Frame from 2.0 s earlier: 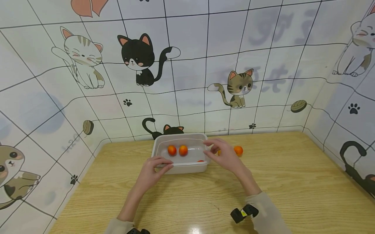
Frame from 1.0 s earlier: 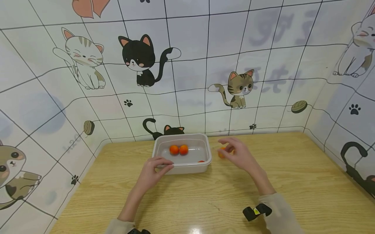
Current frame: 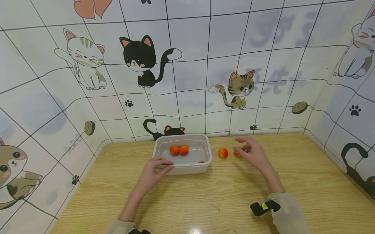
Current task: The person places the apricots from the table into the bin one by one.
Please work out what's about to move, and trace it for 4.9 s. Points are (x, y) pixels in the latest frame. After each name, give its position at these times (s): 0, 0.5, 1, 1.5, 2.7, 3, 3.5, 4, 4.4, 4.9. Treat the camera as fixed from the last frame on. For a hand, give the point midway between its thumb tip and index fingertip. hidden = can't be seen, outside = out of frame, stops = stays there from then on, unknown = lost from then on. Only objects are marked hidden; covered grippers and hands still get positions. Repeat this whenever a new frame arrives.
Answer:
orange-red apricot: (237, 153) (237, 153) (239, 152) (240, 152) (221, 147) (214, 149) (205, 153) (196, 157) (174, 163) (174, 163)
right hand: (237, 144) (239, 148) (239, 152) (240, 151) (222, 147) (215, 150) (206, 154) (205, 155) (208, 151) (214, 141)

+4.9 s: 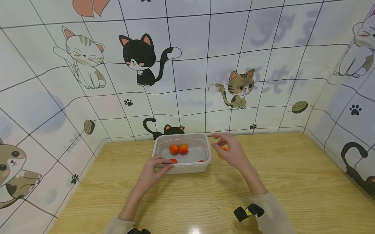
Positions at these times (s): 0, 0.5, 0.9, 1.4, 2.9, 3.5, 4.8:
orange-red apricot: (224, 150) (224, 150) (224, 150) (224, 150) (224, 149) (222, 144) (206, 146)
right hand: (214, 141) (219, 138) (223, 140) (225, 146) (224, 149) (222, 145) (205, 147)

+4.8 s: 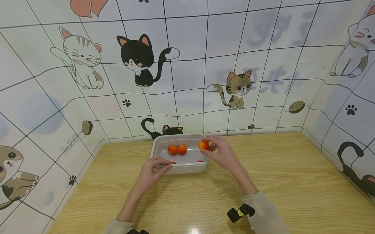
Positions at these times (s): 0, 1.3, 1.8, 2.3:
orange-red apricot: (204, 146) (195, 155) stops
left hand: (174, 167) (174, 167) (174, 164) (173, 158)

